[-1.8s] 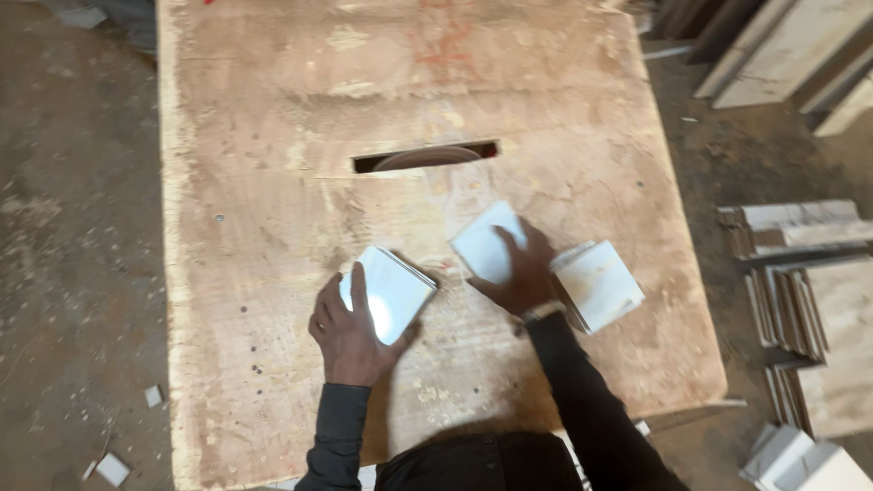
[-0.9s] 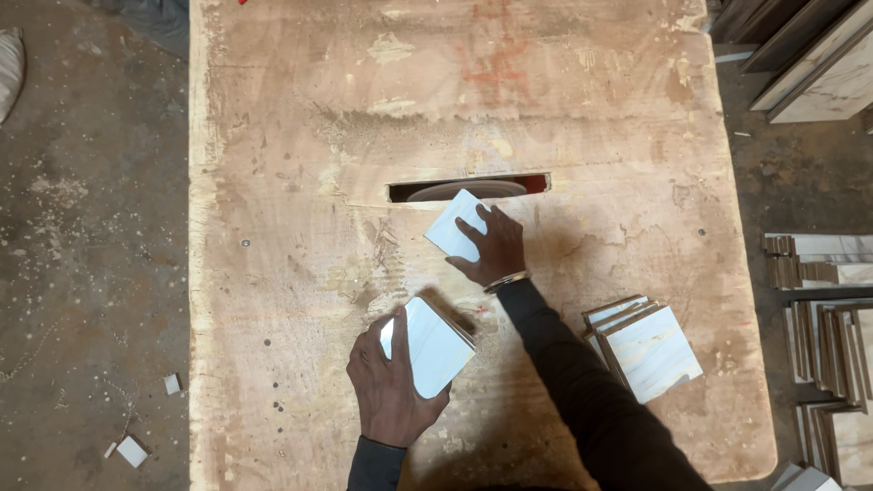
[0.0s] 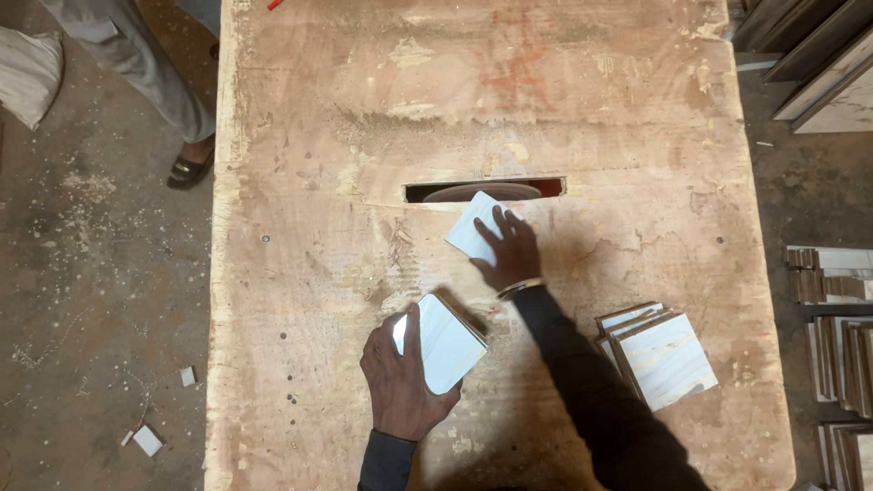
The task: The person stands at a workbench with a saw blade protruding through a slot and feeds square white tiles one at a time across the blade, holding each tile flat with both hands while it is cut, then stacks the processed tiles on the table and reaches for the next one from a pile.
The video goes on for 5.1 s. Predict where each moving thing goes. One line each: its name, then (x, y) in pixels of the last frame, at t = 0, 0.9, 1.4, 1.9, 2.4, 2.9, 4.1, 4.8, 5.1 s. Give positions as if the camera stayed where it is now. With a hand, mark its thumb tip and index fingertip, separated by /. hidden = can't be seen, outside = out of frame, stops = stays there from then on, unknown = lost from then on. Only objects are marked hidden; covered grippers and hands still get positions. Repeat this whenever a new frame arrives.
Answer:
white marble-patterned square tile: (483, 228) (485, 229) (478, 222) (508, 256) (462, 338) stops
white marble-patterned square tile: (667, 361) (667, 361) (667, 361) (667, 361) (667, 361) (618, 312) (476, 224) (492, 227) (504, 225)
left hand: (452, 384)/(409, 307) (456, 380)/(411, 306) (460, 367)/(412, 295) (472, 356)/(412, 287) (474, 365)/(404, 287) (475, 364)/(413, 281) (473, 379)/(419, 300) stops
right hand: (474, 261)/(478, 221) (464, 254)/(479, 218) (441, 240)/(470, 218) (479, 277)/(528, 239) (522, 329)/(567, 293) (567, 328)/(630, 278) (444, 240)/(474, 205) (471, 256)/(485, 214) (491, 260)/(490, 217)

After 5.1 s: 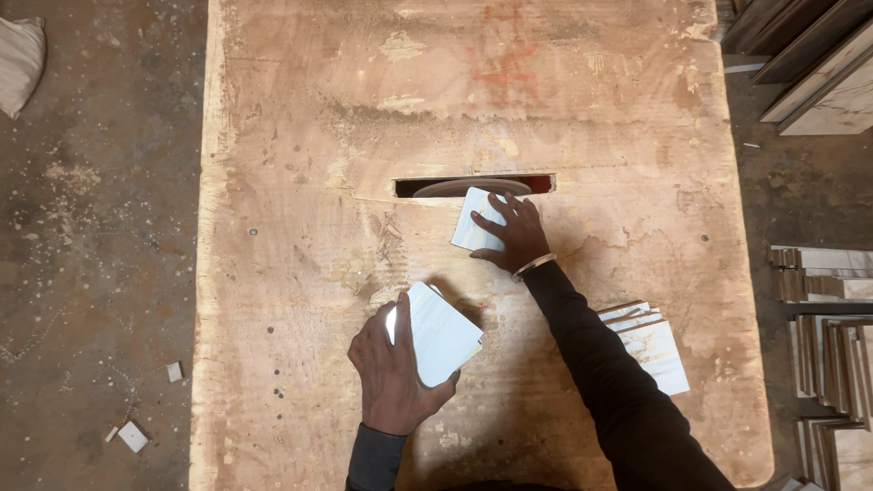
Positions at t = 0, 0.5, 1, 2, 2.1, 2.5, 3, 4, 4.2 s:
white marble-patterned square tile: (484, 221) (472, 222) (466, 219) (519, 251) (493, 293) (453, 336) stops
white marble-patterned square tile: (648, 360) (648, 360) (648, 360) (648, 360) (648, 360) (648, 360) (619, 312) (478, 226) (470, 226)
left hand: (453, 376)/(398, 297) (453, 375)/(399, 297) (454, 375)/(403, 295) (468, 381)/(403, 278) (468, 385)/(388, 278) (470, 365)/(411, 261) (448, 361)/(416, 259) (458, 393)/(423, 301) (461, 395)/(427, 302)
right hand: (474, 257)/(473, 214) (447, 246)/(472, 209) (434, 231)/(471, 202) (495, 275)/(526, 232) (474, 317)/(507, 273) (513, 320)/(542, 303) (573, 302)/(621, 281) (455, 254)/(478, 224) (439, 243)/(473, 237)

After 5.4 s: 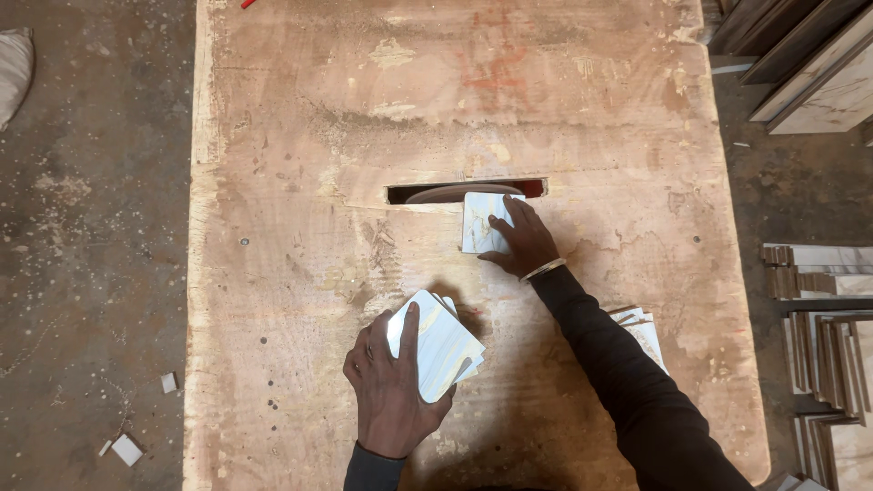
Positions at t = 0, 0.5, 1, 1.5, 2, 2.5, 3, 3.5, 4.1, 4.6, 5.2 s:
white marble-patterned square tile: (494, 224) (459, 230) (453, 224) (456, 227) (505, 279) (465, 356) (446, 364) stops
white marble-patterned square tile: (640, 348) (640, 348) (640, 348) (640, 348) (640, 348) (640, 348) (615, 318) (506, 252) (465, 227) (452, 227) (452, 226)
left hand: (445, 391)/(411, 305) (449, 389)/(411, 305) (450, 385)/(413, 304) (450, 386)/(415, 306) (450, 377)/(420, 287) (461, 390)/(385, 282) (458, 359)/(408, 259) (474, 365)/(406, 270) (463, 359)/(406, 298) stops
right hand: (484, 257)/(493, 217) (428, 248)/(462, 237) (408, 218)/(442, 214) (419, 240)/(459, 230) (490, 301)/(509, 258) (453, 322)/(502, 274) (571, 314)/(635, 276) (491, 288)/(506, 241) (456, 257)/(471, 219) (426, 249)/(455, 240) (416, 242)/(445, 235)

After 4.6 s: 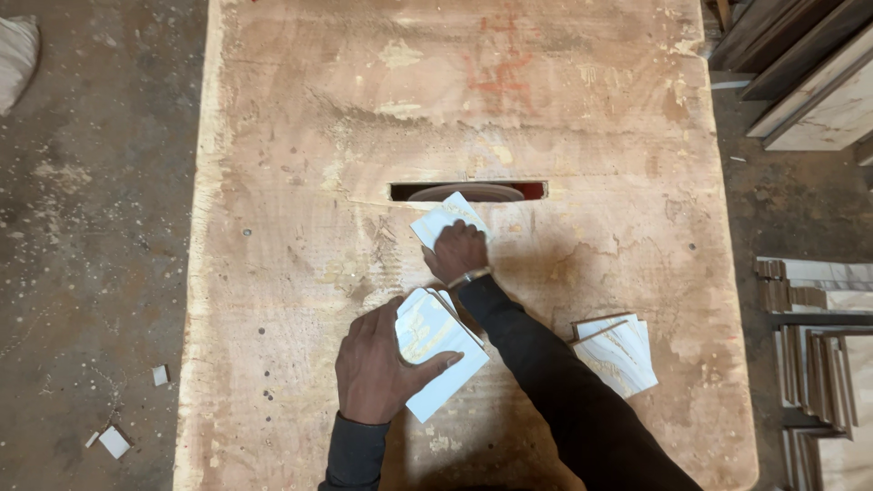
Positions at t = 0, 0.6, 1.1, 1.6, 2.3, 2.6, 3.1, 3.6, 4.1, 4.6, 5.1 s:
white marble-patterned square tile: (450, 228) (450, 227) (489, 225) (467, 229) (459, 226) (469, 229) (502, 226) (468, 228) (455, 223) (452, 224) (473, 236)
right hand: (423, 249)/(453, 242) (414, 242)/(443, 236) (477, 254)/(493, 215) (438, 250)/(473, 235) (419, 228)/(446, 230) (433, 250)/(466, 241) (485, 259)/(501, 219) (434, 251)/(471, 241) (412, 214)/(439, 219) (412, 220)/(436, 224) (453, 260)/(480, 226)

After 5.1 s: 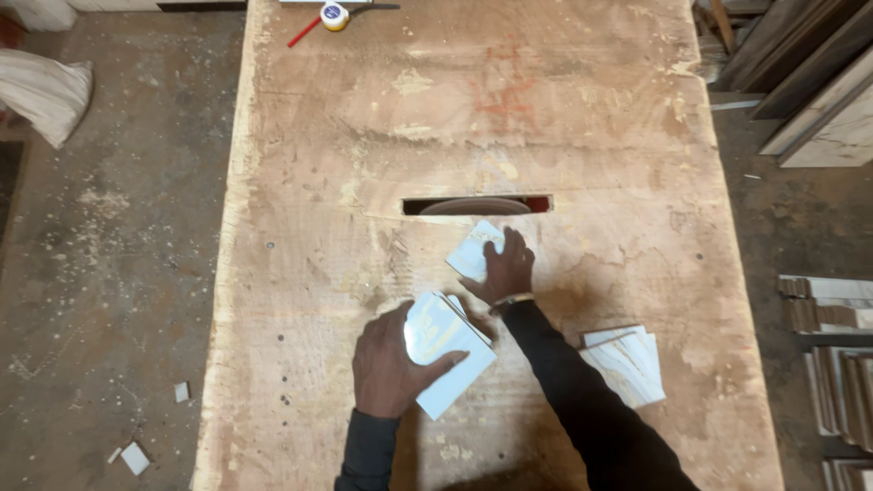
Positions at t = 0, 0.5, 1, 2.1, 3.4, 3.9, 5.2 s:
white marble-patterned square tile: (482, 254) (543, 313) (448, 331) (456, 346) stops
white marble-patterned square tile: (623, 370) (623, 370) (613, 343) (476, 248) (468, 246) (487, 243) (466, 238)
left hand: (463, 357)/(411, 306) (438, 305)/(419, 268) (437, 329)/(401, 281) (463, 361)/(414, 309) stops
right hand: (462, 278)/(488, 244) (522, 340)/(564, 294) (578, 355)/(636, 323) (461, 277)/(473, 239) (443, 267)/(471, 232) (478, 276)/(483, 237) (427, 235)/(445, 236)

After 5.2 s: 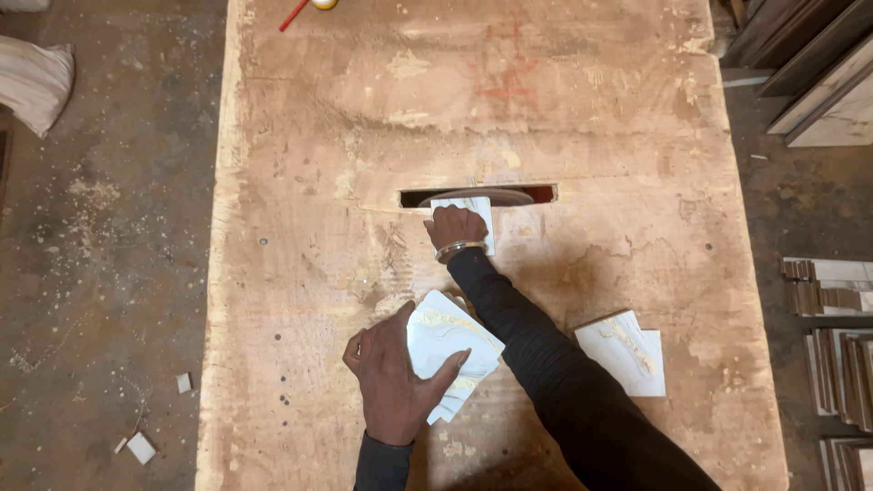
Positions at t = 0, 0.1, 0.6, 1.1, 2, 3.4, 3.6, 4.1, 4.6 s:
white marble-patterned square tile: (462, 226) (463, 228) (474, 232) (505, 231) (531, 298) (447, 376) stops
white marble-patterned square tile: (618, 352) (618, 352) (618, 352) (618, 352) (618, 352) (482, 237) (480, 238) (476, 237) (468, 234)
left hand: (466, 355)/(410, 306) (465, 355)/(411, 306) (467, 354)/(412, 305) (464, 353)/(412, 305) (436, 322)/(384, 268) (419, 372)/(396, 340) (421, 375)/(398, 343) stops
right hand: (423, 223)/(441, 224) (423, 227)/(442, 229) (444, 251)/(471, 221) (491, 265)/(499, 226) (517, 329)/(564, 300) (475, 271)/(487, 226) (474, 275)/(486, 229) (463, 270)/(483, 230) (440, 256)/(479, 229)

